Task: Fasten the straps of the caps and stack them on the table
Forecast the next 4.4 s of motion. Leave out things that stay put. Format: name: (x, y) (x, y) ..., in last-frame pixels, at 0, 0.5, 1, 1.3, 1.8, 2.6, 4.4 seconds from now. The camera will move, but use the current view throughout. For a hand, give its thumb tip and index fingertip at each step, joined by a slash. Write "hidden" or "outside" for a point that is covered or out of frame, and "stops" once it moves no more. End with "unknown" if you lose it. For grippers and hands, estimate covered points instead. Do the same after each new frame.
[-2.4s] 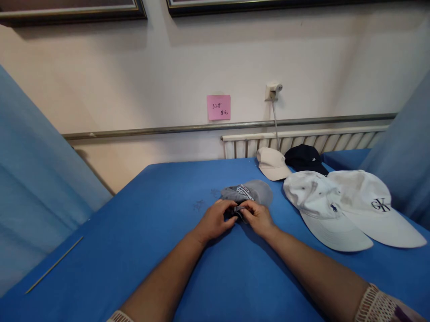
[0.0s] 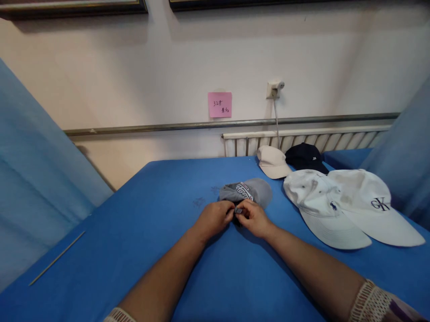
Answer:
gray denim cap: (245, 193) (246, 193) (245, 193) (244, 194) (245, 194) (230, 207) (178, 194)
left hand: (233, 213)/(235, 215) (235, 213)/(241, 211) (235, 215)/(237, 211) (220, 205)/(222, 206) (224, 211)/(229, 211) (204, 193)/(207, 190) unknown
right hand: (238, 214)/(236, 213) (238, 212)/(236, 210) (241, 212)/(237, 205) (239, 222)/(231, 217) (241, 212)/(239, 210) (260, 189)/(259, 192) (234, 222)/(237, 220)

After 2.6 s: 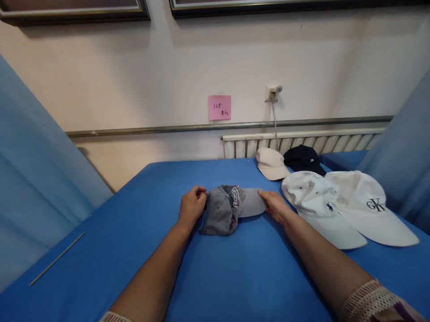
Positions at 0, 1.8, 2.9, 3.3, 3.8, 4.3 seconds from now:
gray denim cap: (230, 208) (178, 195) stops
white cap with small pony logo: (319, 205) (319, 205) (248, 200) (250, 195) (257, 197) (257, 197)
right hand: (259, 190)/(258, 194) (234, 223)/(236, 220) (286, 202)/(283, 201) (238, 208)/(233, 196) (238, 216)/(233, 207) (238, 214)/(232, 208)

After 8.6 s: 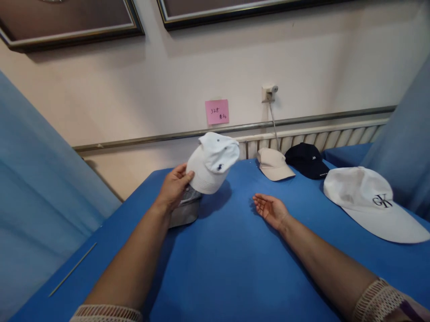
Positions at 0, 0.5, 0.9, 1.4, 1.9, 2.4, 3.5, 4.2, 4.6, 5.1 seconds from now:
white cap with small pony logo: (212, 162) (183, 194) (181, 200) stops
beige cap: (274, 165) (274, 165) (274, 165) (274, 165) (254, 162) (253, 195) stops
left hand: (196, 174)/(195, 166) (166, 209)/(166, 203) (163, 219)/(160, 217) (238, 215)/(239, 209) (226, 199)/(226, 197) (224, 205)/(224, 200) (241, 224)/(243, 220) (240, 221)/(235, 221) (237, 216)/(234, 220) (233, 212)/(232, 212)
right hand: (260, 198)/(258, 195) (254, 203)/(254, 200) (254, 203)/(255, 200) (277, 176)/(282, 171) (278, 183)/(279, 180) (282, 186)/(283, 179) (246, 214)/(243, 212) (241, 225)/(239, 218) (243, 222)/(238, 217) (239, 221)/(235, 212)

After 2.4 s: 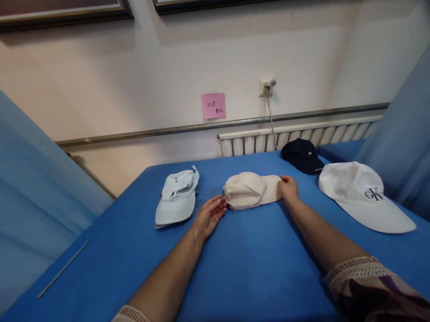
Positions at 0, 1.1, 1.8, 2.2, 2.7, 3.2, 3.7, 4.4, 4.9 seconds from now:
beige cap: (250, 191) (253, 191) (252, 191) (252, 191) (253, 191) (252, 191) (247, 199) (239, 186) (229, 186)
left hand: (222, 201)/(221, 196) (239, 219)/(241, 215) (238, 216)/(233, 217) (235, 212)/(232, 216) (231, 207)/(230, 208) (221, 208)/(222, 208) (219, 206)/(213, 200) (203, 197)/(208, 191) (204, 197)/(203, 191)
right hand: (279, 181)/(280, 175) (244, 209)/(241, 208) (239, 220)/(237, 214) (240, 217)/(235, 213) (237, 216)/(233, 207) (237, 223)/(235, 214) (271, 182)/(273, 183) (270, 184)/(264, 182) (256, 193)/(251, 185)

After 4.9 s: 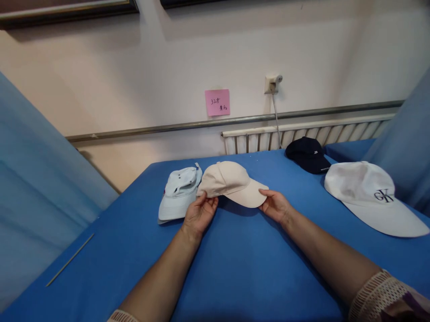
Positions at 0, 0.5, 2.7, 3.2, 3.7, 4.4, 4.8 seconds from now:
beige cap: (232, 183) (239, 182) (178, 189) stops
white CK cap: (371, 196) (371, 196) (321, 174) (248, 198) (251, 194) (255, 192) (255, 193)
left hand: (206, 193)/(205, 187) (237, 205)/(236, 202) (246, 213)/(244, 202) (221, 198)/(225, 194) (224, 203)/(220, 194) (235, 207)/(235, 209) (233, 213)/(235, 210)
right hand: (258, 191)/(254, 183) (246, 204)/(249, 195) (355, 208)/(355, 199) (279, 180)/(282, 174) (242, 221)/(236, 203) (241, 220)/(236, 207) (239, 221)/(235, 210)

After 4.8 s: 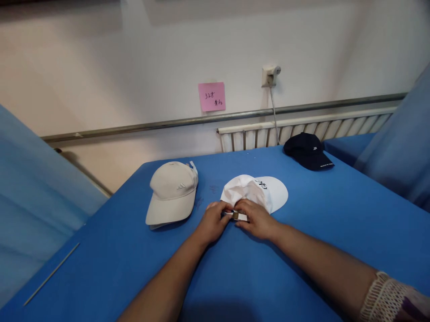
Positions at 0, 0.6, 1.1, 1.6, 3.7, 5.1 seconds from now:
white CK cap: (254, 194) (248, 198) (243, 196) (248, 161) (171, 180) (171, 180)
dark navy cap: (307, 150) (307, 150) (307, 150) (307, 150) (307, 150) (254, 191)
left hand: (231, 217)/(234, 213) (208, 209)/(215, 203) (222, 202)/(219, 194) (213, 200)/(214, 196) (242, 211)/(241, 213) (233, 210)/(230, 206)
right hand: (238, 224)/(233, 213) (251, 203)/(248, 195) (272, 182)/(268, 188) (269, 185)/(267, 178) unknown

